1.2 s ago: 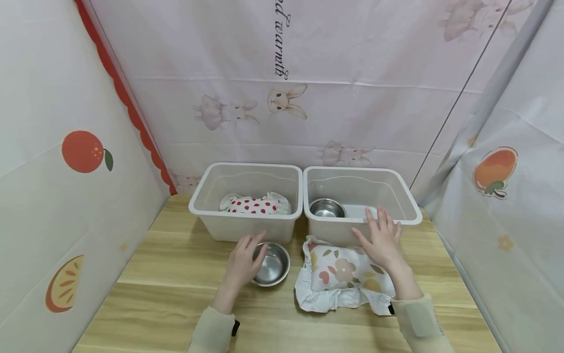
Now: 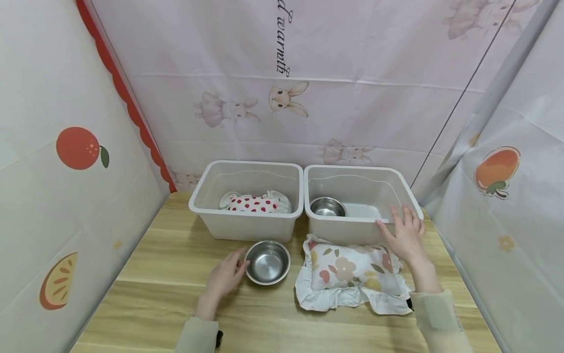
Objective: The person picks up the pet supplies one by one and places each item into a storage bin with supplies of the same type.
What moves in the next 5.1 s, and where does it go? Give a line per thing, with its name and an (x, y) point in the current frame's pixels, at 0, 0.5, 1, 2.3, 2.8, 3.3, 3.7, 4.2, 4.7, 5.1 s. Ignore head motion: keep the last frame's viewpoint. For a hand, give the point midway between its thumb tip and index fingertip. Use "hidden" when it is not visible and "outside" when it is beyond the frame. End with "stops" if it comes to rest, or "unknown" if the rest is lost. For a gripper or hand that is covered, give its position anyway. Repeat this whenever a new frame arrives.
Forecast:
right hand: (381, 213) (389, 211) (394, 211) (402, 209) stops

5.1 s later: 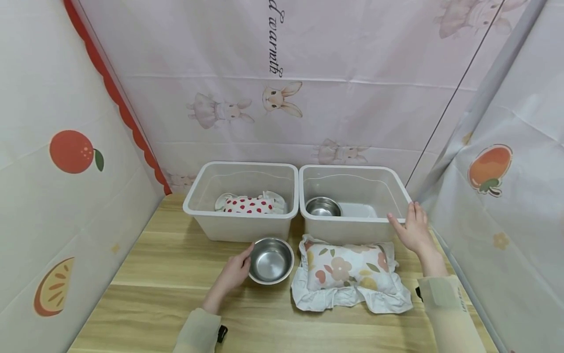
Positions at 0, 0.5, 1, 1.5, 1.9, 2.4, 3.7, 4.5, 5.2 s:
large stainless steel pet bowl: (271, 261) (274, 259) (279, 259) (283, 258) (285, 256) (291, 250) (307, 239) (319, 234) (326, 228)
left hand: (248, 250) (252, 248) (255, 247) (259, 245) (261, 242) (267, 236) (284, 223) (295, 217) (303, 211)

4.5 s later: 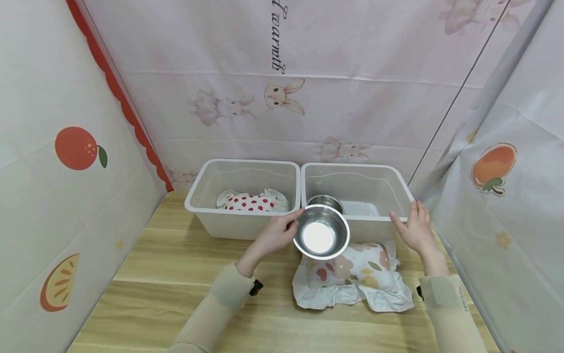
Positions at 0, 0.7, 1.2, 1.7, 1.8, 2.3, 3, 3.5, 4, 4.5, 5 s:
large stainless steel pet bowl: (321, 232) (328, 227) (334, 222) (339, 220) (340, 220) (347, 217) (351, 214) (356, 211) (360, 205) (361, 201) (362, 199)
left hand: (298, 215) (305, 210) (311, 205) (317, 203) (318, 203) (324, 200) (329, 196) (333, 193) (337, 186) (340, 183) (340, 182)

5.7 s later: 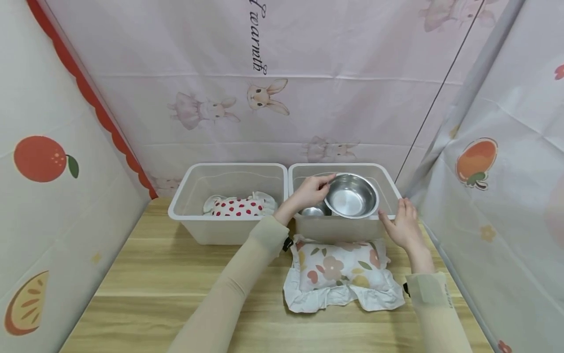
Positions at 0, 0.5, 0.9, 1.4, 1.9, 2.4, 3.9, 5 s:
large stainless steel pet bowl: (351, 196) (353, 193) (354, 187) (356, 183) (359, 179) (363, 172) (366, 164) (367, 164)
left hand: (329, 179) (332, 176) (332, 172) (335, 167) (338, 163) (342, 157) (345, 149) (346, 150)

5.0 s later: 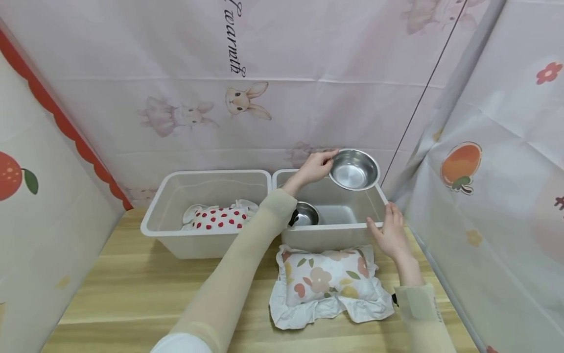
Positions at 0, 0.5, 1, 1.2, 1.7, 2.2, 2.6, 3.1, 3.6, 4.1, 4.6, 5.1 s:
large stainless steel pet bowl: (353, 170) (353, 169) (354, 172) (352, 174) (350, 175) (349, 177) (350, 179) (348, 183) (348, 183) (348, 186) stops
left hand: (331, 155) (331, 154) (332, 157) (331, 158) (329, 159) (329, 162) (329, 165) (328, 169) (328, 170) (329, 172) stops

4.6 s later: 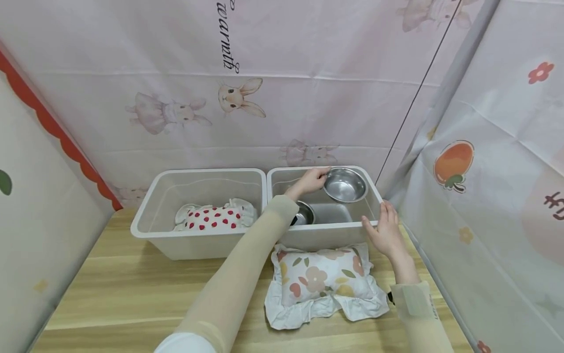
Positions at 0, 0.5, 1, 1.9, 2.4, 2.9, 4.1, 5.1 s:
large stainless steel pet bowl: (345, 185) (342, 188) (341, 190) (339, 198) (339, 200) (336, 202) (333, 209) (331, 212)
left hand: (326, 171) (324, 173) (324, 176) (324, 183) (323, 184) (322, 187) (320, 196) (320, 202)

